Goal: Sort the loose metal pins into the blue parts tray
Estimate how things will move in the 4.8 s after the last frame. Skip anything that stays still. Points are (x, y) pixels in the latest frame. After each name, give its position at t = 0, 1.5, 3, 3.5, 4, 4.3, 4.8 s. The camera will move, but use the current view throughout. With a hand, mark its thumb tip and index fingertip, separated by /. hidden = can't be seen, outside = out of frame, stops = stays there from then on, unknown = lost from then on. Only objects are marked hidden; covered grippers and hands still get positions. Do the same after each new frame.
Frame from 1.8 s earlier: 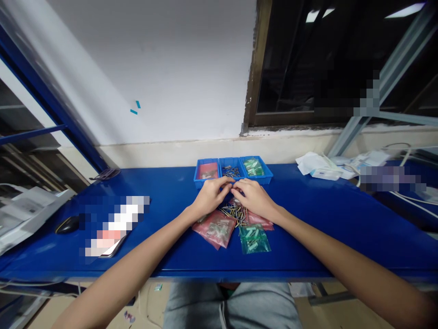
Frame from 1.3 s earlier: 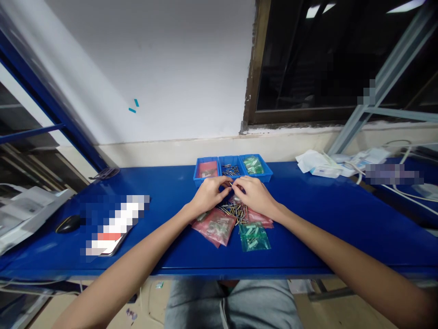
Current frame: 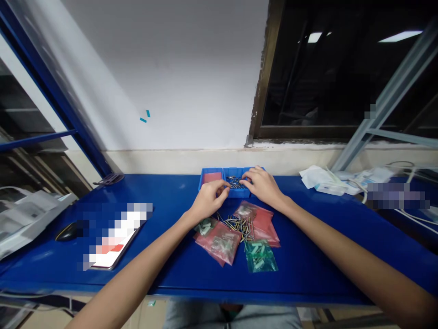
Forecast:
left hand: (228, 189)/(231, 189) (237, 206)/(234, 207) (235, 198)/(236, 199) (237, 202)/(240, 198) (235, 198)/(238, 196) (236, 198)/(241, 197) (238, 199)/(241, 199)
right hand: (242, 181)/(243, 182) (254, 206)/(256, 212) (242, 199)/(242, 204) (240, 200)/(244, 210) (240, 200)/(240, 205) (241, 201)/(236, 198) (239, 202)/(240, 207)

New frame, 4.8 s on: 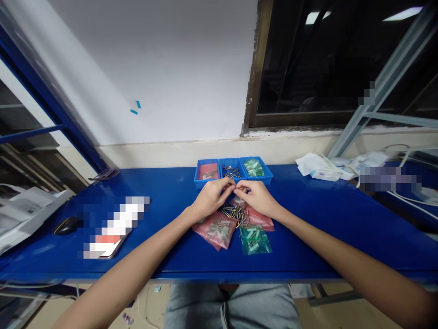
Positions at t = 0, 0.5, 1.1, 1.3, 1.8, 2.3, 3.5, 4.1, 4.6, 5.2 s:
small metal pin: (235, 187) (235, 189) (235, 185) (237, 174) hidden hidden hidden hidden hidden hidden
small metal pin: hidden hidden hidden hidden hidden hidden hidden hidden (208, 200) (216, 190)
left hand: (233, 187)/(236, 187) (232, 192)/(235, 190) (233, 184)/(234, 182) (225, 176)/(225, 174) (217, 180)/(222, 178) (216, 190)/(222, 188) (216, 198)/(218, 202) (223, 199)/(222, 195) (202, 195)/(209, 194) (213, 189)/(215, 193)
right hand: (235, 190)/(235, 195) (237, 189)/(238, 196) (237, 187)/(235, 190) (240, 175)/(238, 178) (234, 189)/(232, 194) (229, 197)/(229, 200) (229, 197)/(230, 202) (227, 199)/(229, 203) (229, 197)/(230, 202) (230, 197)/(228, 199)

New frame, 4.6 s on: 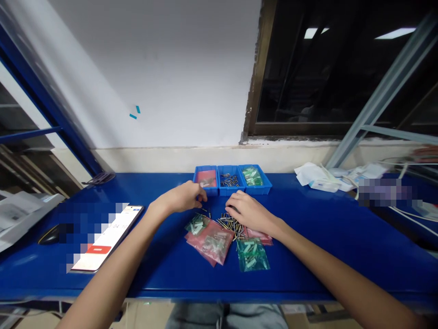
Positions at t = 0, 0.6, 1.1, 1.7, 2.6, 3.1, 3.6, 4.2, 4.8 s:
small metal pin: (205, 208) (213, 199) (226, 191) (224, 183) hidden hidden hidden hidden hidden
left hand: (199, 203)/(205, 202) (210, 198)/(212, 202) (221, 191)/(222, 184) (220, 185)/(224, 184) (221, 187)/(224, 184) (227, 194)/(230, 192) (229, 197)/(229, 195) (229, 191)/(236, 188) (229, 195)/(229, 195)
right hand: (226, 206)/(227, 212) (227, 206)/(226, 209) (233, 193)/(232, 198) (247, 181)/(245, 187) (247, 183)/(247, 187) (233, 194)/(232, 197) (231, 193)/(237, 204) (229, 195)/(226, 199) (232, 194)/(235, 204)

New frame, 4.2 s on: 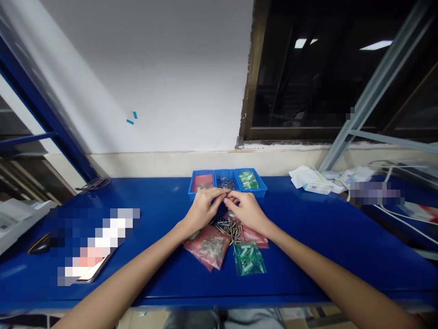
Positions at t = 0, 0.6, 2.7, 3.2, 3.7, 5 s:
left hand: (225, 195)/(232, 192) (225, 199)/(226, 198) (225, 207)/(229, 204) (223, 207)/(227, 203) (218, 199)/(221, 196) (215, 214)/(216, 217)
right hand: (226, 199)/(223, 203) (229, 198)/(231, 207) unknown

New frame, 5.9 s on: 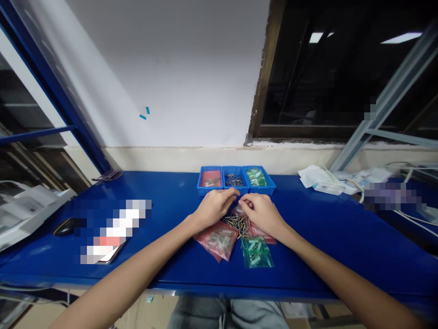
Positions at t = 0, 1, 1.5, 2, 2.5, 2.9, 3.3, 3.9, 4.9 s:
small metal pin: (239, 199) (237, 198) (239, 198) (240, 198) (241, 196) (242, 195) (241, 192) (239, 173) hidden
left hand: (235, 197)/(240, 197) (235, 198)/(233, 200) (240, 196)/(239, 194) (237, 200)/(237, 197) (241, 196)/(244, 193) (237, 201)/(237, 200) (238, 196)/(243, 194) (220, 182)/(223, 179) (233, 204)/(235, 204)
right hand: (241, 201)/(239, 206) (240, 200)/(239, 204) (238, 201)/(237, 208) (245, 199)/(243, 207) (241, 200)/(242, 208) (244, 198)/(244, 208) (242, 198)/(240, 194) (240, 173)/(241, 172) (252, 208)/(260, 208)

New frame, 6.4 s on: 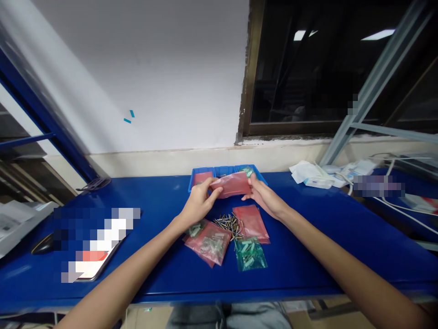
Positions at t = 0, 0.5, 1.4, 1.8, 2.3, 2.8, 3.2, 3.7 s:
pink plastic bag of small parts: (231, 186) (232, 188) (233, 188) (227, 183) (203, 177) (203, 181) stops
left hand: (221, 189)/(222, 184) (229, 201)/(230, 180) (229, 208)/(234, 183) (222, 186)/(224, 188) (196, 176)/(196, 170) (200, 180)/(200, 180) (198, 182)/(200, 181) (205, 183)/(207, 180)

